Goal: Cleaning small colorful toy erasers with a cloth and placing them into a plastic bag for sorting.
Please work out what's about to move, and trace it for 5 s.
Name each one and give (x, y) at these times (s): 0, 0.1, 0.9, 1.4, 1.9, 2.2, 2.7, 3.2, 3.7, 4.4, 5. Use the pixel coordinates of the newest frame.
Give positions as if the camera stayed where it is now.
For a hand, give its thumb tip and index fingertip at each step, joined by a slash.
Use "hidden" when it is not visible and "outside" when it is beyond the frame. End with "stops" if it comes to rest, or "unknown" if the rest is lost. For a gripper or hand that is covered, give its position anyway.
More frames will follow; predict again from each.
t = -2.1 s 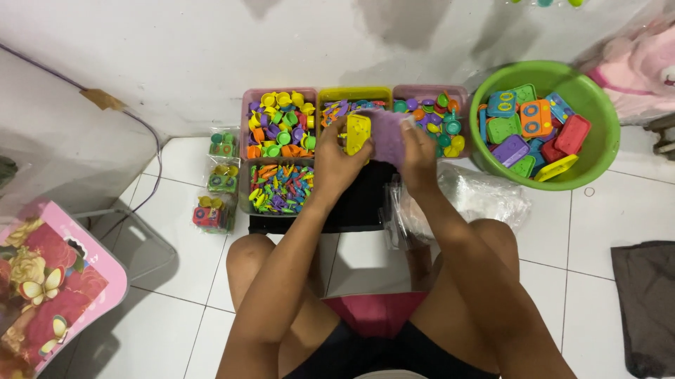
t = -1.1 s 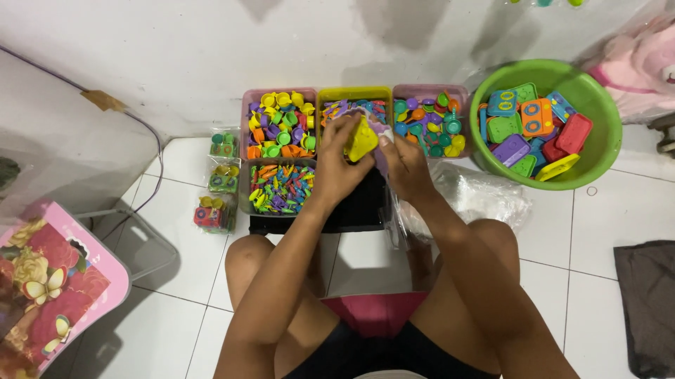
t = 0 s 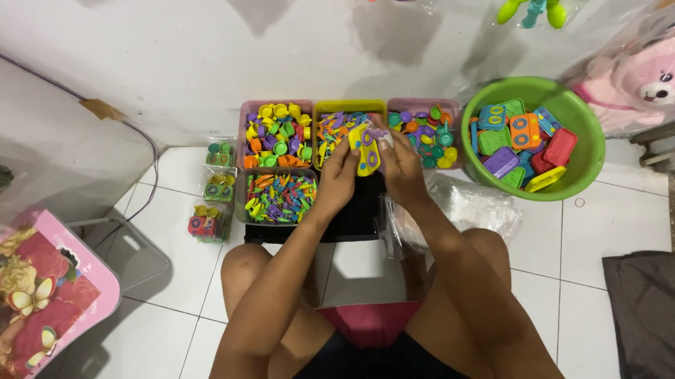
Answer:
yellow toy stove: (364, 149) (361, 150) (341, 146) (338, 142) (334, 138) (345, 135) (343, 142) (352, 152) (355, 154) (327, 139) (344, 151)
purple and white cloth: (380, 137) (374, 143) (363, 150) (356, 166) (352, 170) (363, 170) (361, 164) (374, 135) (373, 146) (361, 145) (363, 142)
left hand: (354, 153)/(358, 133) (350, 154)/(354, 135) (329, 144)/(329, 131) (326, 141)/(331, 131) (329, 146)/(332, 137) (351, 151)/(351, 138) (340, 151)/(344, 142) (343, 148)/(343, 134) (346, 153)/(354, 141) (335, 145)/(315, 124) (349, 154)/(332, 130)
right hand: (382, 140)/(371, 126) (374, 147)/(365, 128) (365, 158)/(357, 137) (357, 170)/(346, 158) (353, 165)/(344, 158) (368, 150)/(353, 146) (362, 155)/(355, 162) (367, 155)/(359, 155) (375, 149)/(364, 141) (356, 172)/(347, 158) (370, 165)/(364, 177)

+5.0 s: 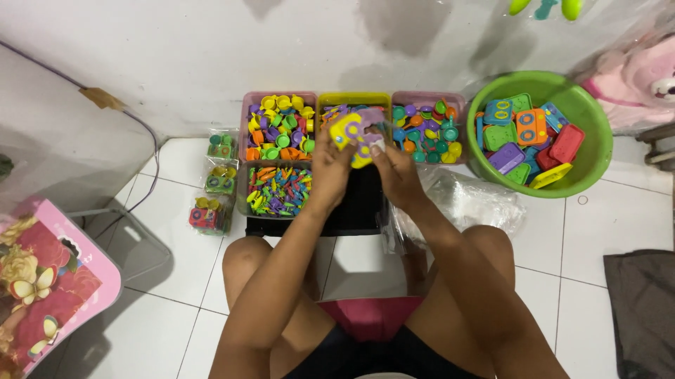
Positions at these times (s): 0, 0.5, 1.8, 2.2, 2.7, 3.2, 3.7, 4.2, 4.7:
yellow toy stove: (350, 139) (361, 164) (363, 206) stops
purple and white cloth: (370, 131) (411, 127) (350, 145) (327, 135) (318, 136) (316, 133) (325, 127) (370, 150) (372, 153)
small teal toy pan: hidden hidden hidden hidden hidden hidden (412, 110) (399, 114) (383, 120)
left hand: (355, 143)/(339, 118) (363, 168)/(360, 141) (361, 158)/(357, 162) (350, 153)/(348, 155) (346, 151)/(344, 149) (346, 142)/(344, 139) (353, 124)/(348, 118) (368, 129)/(359, 122) (371, 133)/(367, 129)
right hand: (377, 154)/(370, 167) (432, 119)/(424, 140) (467, 89)/(460, 93) (432, 141)/(430, 141) (437, 144)/(436, 143) (439, 146)/(433, 146) (417, 107)/(416, 95) (380, 135)/(379, 126) (389, 125)/(385, 113)

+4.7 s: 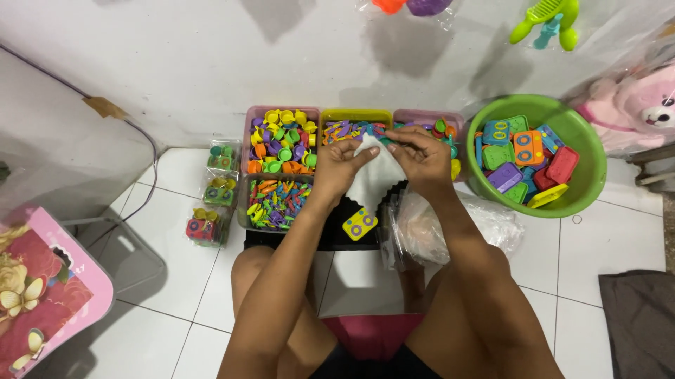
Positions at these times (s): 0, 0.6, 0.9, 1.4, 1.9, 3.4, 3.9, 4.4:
purple and white cloth: (373, 172) (375, 165) (371, 165) (370, 161) (359, 153) (367, 170) stops
small teal toy pan: (385, 140) (389, 133) (387, 133) (383, 140) (353, 137) hidden hidden hidden
left hand: (372, 152)/(369, 148) (371, 146)/(370, 145) (370, 141)/(371, 145) (371, 145)/(371, 133) (350, 139)/(342, 128) (349, 155)/(368, 145) (372, 164)/(374, 138) (364, 153)/(371, 146)
right hand: (390, 146)/(387, 134) (399, 138)/(404, 120) (386, 144)/(394, 122) (383, 148)/(388, 125) (371, 158)/(367, 151) (370, 150)/(371, 144) (379, 151)/(379, 140) (385, 153)/(385, 147)

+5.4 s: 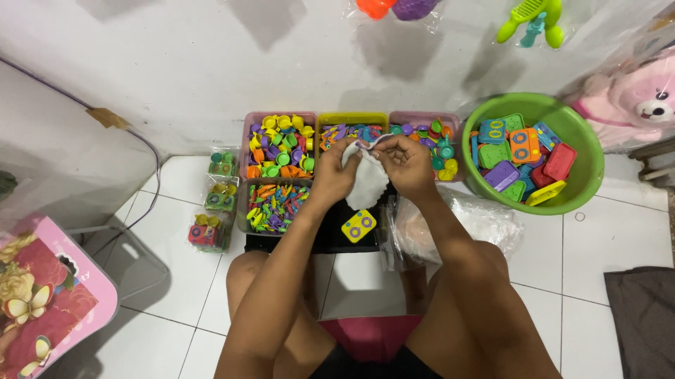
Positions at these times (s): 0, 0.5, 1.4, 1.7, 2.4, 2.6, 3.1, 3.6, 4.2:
purple and white cloth: (366, 173) (367, 172) (367, 170) (365, 163) (366, 161) (358, 152) (364, 161) stops
left hand: (355, 157)/(368, 145) (355, 162)/(367, 144) (353, 151)/(364, 140) (354, 158)/(370, 140) (359, 139)/(353, 135) (348, 137)/(344, 132) (355, 148)/(356, 131) (349, 149)/(360, 130) (349, 148)/(354, 130)
right hand: (376, 153)/(375, 147) (377, 152)/(374, 147) (375, 153)/(375, 150) (374, 154)/(376, 150) (380, 148)/(382, 143) (363, 161)/(365, 155) (371, 160)/(366, 158) (371, 160)/(368, 157) (363, 171)/(361, 162)

